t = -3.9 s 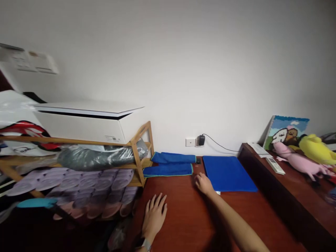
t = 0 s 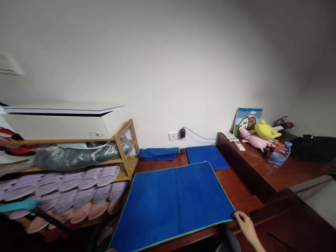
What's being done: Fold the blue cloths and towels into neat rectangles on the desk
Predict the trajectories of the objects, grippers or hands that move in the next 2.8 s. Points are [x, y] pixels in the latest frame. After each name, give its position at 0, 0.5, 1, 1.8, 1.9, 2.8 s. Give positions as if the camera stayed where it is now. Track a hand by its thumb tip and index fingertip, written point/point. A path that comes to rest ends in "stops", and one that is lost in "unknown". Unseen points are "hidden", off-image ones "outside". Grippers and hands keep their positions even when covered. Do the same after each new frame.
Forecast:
right hand: [234, 211]/[233, 219] [190, 199]/[188, 190] [214, 193]/[214, 185] [195, 171]/[195, 165] [199, 170]/[199, 164] [202, 169]/[203, 164]

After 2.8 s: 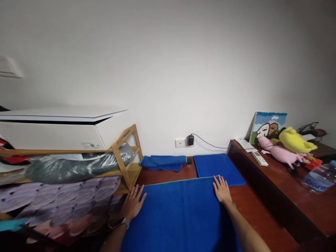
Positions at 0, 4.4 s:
blue cloth with green trim: [180, 215] outside
right hand: [214, 183]/[214, 176] [253, 223]/[253, 218]

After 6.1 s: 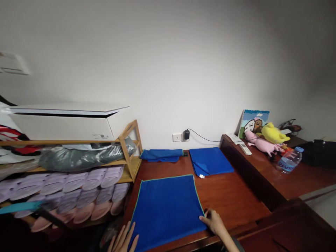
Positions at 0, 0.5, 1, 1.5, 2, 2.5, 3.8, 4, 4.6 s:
blue cloth with green trim: hidden hidden [168, 210] [167, 211] [167, 210] [167, 208] [167, 206] [168, 205] [169, 199]

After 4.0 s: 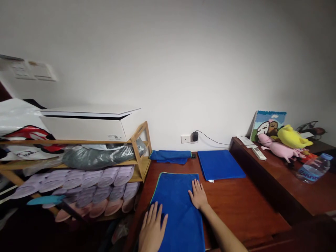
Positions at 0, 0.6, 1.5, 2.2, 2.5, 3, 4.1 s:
left hand: [164, 220]/[162, 207] [176, 184]/[175, 176] [163, 180]/[163, 174] [159, 203]/[158, 192] [184, 210]/[185, 197] unknown
right hand: [190, 190]/[193, 181] [187, 181]/[189, 174] [188, 179]/[191, 171] [189, 193]/[191, 184] [190, 208]/[192, 196] [192, 215]/[193, 201] [193, 216]/[192, 203]

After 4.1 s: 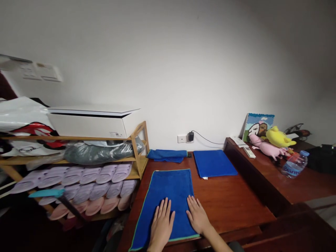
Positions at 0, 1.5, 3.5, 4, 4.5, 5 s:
blue cloth with green trim: [168, 202] [168, 204] [175, 203] [211, 197] [216, 142] [214, 163]
left hand: [171, 214]/[170, 201] [171, 189]/[172, 181] [140, 207]/[142, 200] [179, 170]/[179, 170] [196, 137]/[197, 137] [198, 181]/[202, 181]
right hand: [186, 210]/[186, 198] [187, 200]/[188, 190] [226, 199]/[219, 193] [249, 171]/[246, 171] [241, 138]/[239, 138] [235, 176]/[233, 177]

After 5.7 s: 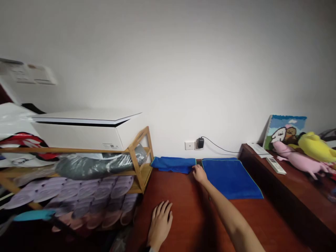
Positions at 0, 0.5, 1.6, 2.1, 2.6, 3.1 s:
blue cloth with green trim: [173, 165] [171, 165] [174, 230] [174, 233] [188, 242] outside
left hand: [168, 211]/[171, 203] [166, 214]/[171, 204] outside outside [164, 236]/[164, 234] [57, 222]/[68, 216]
right hand: [195, 173]/[192, 171] [192, 167]/[191, 161] outside outside [226, 221]/[224, 223] [332, 213]/[331, 213]

